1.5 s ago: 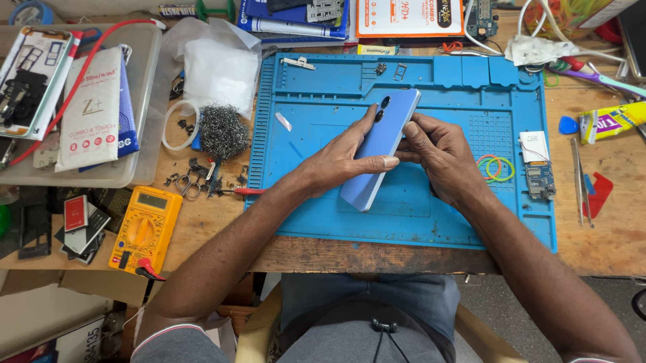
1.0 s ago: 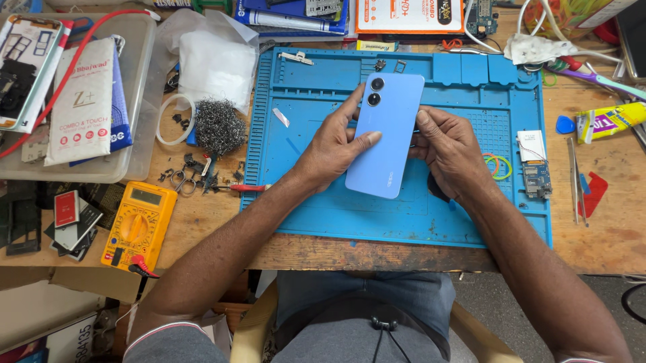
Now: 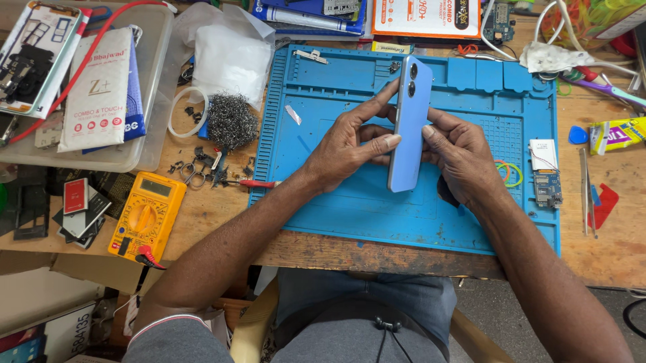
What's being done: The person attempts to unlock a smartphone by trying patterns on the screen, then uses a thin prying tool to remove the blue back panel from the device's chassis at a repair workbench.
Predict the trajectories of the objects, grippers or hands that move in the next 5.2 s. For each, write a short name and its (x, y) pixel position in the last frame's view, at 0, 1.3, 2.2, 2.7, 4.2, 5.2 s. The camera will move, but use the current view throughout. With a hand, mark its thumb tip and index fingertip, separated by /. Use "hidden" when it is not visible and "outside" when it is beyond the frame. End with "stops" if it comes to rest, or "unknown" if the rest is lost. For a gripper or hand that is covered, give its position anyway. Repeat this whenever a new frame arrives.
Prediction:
blue smartphone: (410, 124) (403, 125) (401, 128) (398, 138) (373, 168) (391, 174)
thin metal prying blade: hidden hidden hidden hidden (472, 179) (453, 171)
left hand: (399, 141)/(397, 79) (376, 131)/(379, 86) (374, 131)/(377, 88) (369, 113)/(362, 75) (377, 199)/(393, 144) (396, 197)/(413, 142)
right hand: (423, 128)/(411, 110) (415, 137)/(423, 98) (422, 134)/(426, 100) (421, 135)/(413, 114) (480, 193)/(477, 177) (463, 172)/(468, 174)

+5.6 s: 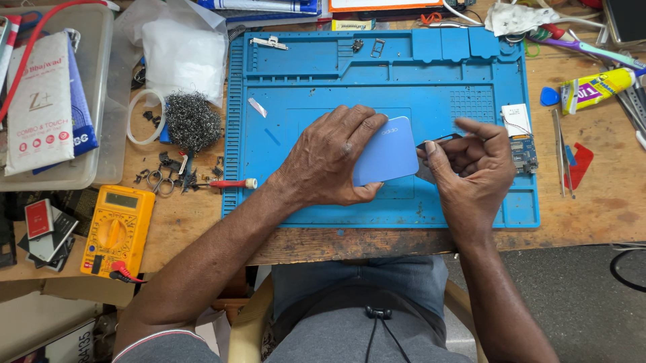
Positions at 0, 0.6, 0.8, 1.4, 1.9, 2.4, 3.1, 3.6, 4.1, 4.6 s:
blue smartphone: (363, 157) (361, 157) (360, 158) (360, 157) (351, 156) stops
thin metal prying blade: (434, 142) (420, 147) (419, 147) (420, 144) (410, 140) (399, 134) (395, 134) (394, 135) (392, 135) (391, 131)
left hand: (371, 177)/(380, 118) (374, 181)/(378, 121) (374, 181)/(378, 121) (373, 179)/(377, 120) (369, 182)/(362, 125) (373, 183)/(370, 122) (371, 184)/(365, 123) (371, 186)/(361, 122) stops
right hand: (435, 143)/(452, 131) (428, 145)/(436, 149) (427, 146)/(433, 149) (431, 145)/(439, 140) (414, 143)/(416, 135) (406, 136)/(402, 132) (404, 138)/(399, 132) (402, 139)/(398, 135) (400, 139)/(396, 136) (396, 134)/(394, 131)

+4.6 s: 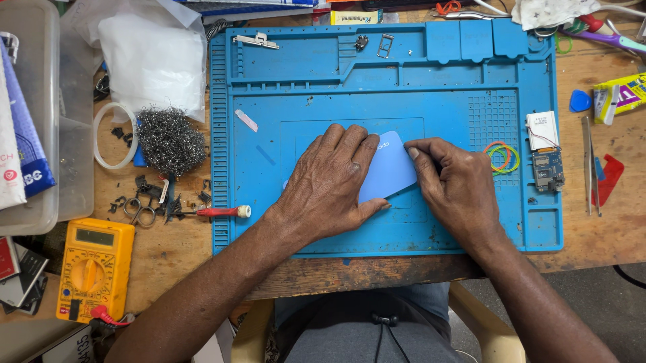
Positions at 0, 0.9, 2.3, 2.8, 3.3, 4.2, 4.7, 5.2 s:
blue smartphone: (358, 174) (355, 178) (352, 181) (354, 177) (362, 177) (377, 180) (351, 157) (363, 174)
thin metal prying blade: (407, 147) (408, 152) (411, 156) (426, 150) (435, 156) (459, 163) (422, 162) (398, 125)
left hand: (383, 212)/(372, 141) (379, 205)/(374, 140) (377, 205)/(376, 141) (378, 203)/(375, 135) (384, 203)/(395, 134) (401, 205)/(404, 133) (349, 143)/(327, 104) (366, 153)/(358, 112)
right hand: (414, 151)/(410, 146) (416, 158)/(406, 152) (418, 164)/(408, 155) (433, 159)/(428, 148) (444, 168)/(444, 155) (461, 174)/(471, 179) (428, 163)/(425, 154) (420, 131)/(441, 124)

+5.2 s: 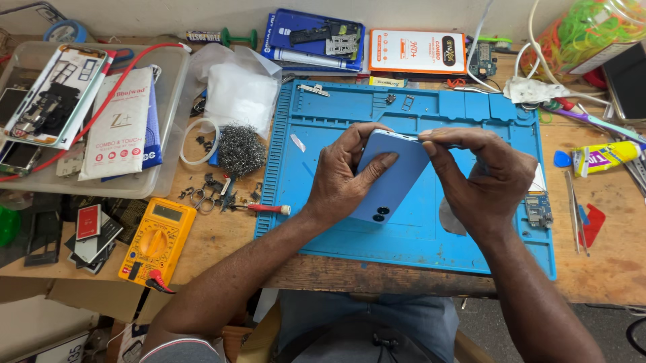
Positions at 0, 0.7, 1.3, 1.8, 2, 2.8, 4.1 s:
blue smartphone: (390, 176) (392, 176) (406, 178) (420, 125) (423, 125) (423, 123) (428, 120)
thin metal prying blade: (415, 138) (419, 138) (436, 145) (461, 106) (461, 105) (465, 108) (470, 107)
left hand: (393, 160)/(389, 136) (398, 162)/(393, 136) (413, 169)/(410, 140) (438, 112)/(439, 89) (437, 113)/(438, 89) (443, 114)/(445, 88) (449, 112)/(452, 86)
right hand: (429, 143)/(441, 137) (429, 146)/(442, 141) (448, 147)/(462, 144) (468, 111)/(480, 117) (473, 106)/(486, 111) (466, 117)/(481, 121) (470, 115)/(483, 119)

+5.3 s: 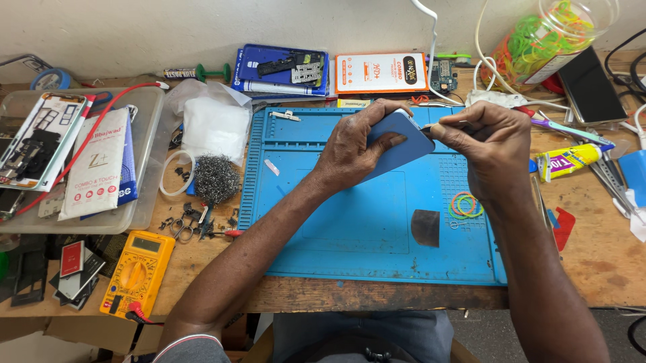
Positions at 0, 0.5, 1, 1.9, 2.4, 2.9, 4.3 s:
blue smartphone: (392, 147) (386, 149) (365, 158) (363, 170) (361, 169) stops
thin metal prying blade: (426, 129) (420, 134) (453, 110) hidden hidden hidden hidden
left hand: (406, 139)/(409, 112) (401, 143)/(407, 117) (393, 167)/(398, 144) (343, 170)/(343, 157) (343, 171)/(343, 157) (342, 172)/(343, 160) (341, 175)/(340, 164)
right hand: (435, 130)/(442, 125) (427, 138)/(434, 132) (462, 115)/(475, 111) (406, 161)/(408, 156) (402, 162)/(405, 157) (400, 171)/(402, 171) (399, 172)/(400, 170)

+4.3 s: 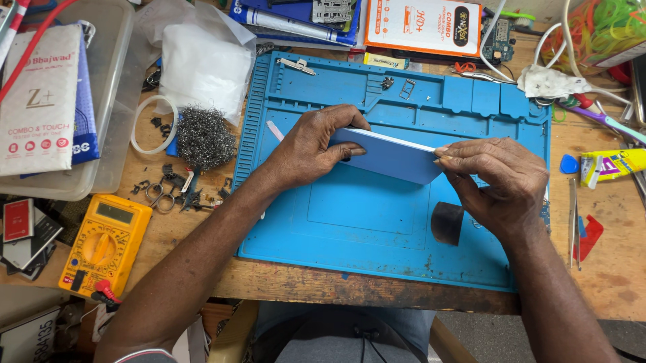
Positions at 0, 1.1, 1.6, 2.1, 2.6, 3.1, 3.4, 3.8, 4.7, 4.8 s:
blue smartphone: (388, 155) (392, 157) (387, 137) (366, 139) (367, 141) (367, 142) (368, 142) (371, 142) (362, 189) (374, 196)
left hand: (365, 154)/(365, 140) (366, 153)/(369, 139) (360, 131)/(360, 76) (353, 106)/(351, 89) (355, 116)/(352, 92) (359, 117)/(353, 98) (361, 117)/(354, 98) (341, 95)/(355, 93) (409, 201)/(429, 193) (415, 210)/(431, 201)
right hand: (441, 165)/(446, 165) (448, 179)/(448, 160) (446, 153)/(422, 144) (418, 198)/(403, 175) (416, 198)/(403, 176) (415, 203)/(401, 174) (419, 199)/(400, 172) (424, 197)/(404, 168) (505, 124)/(503, 116) (506, 122)/(511, 116)

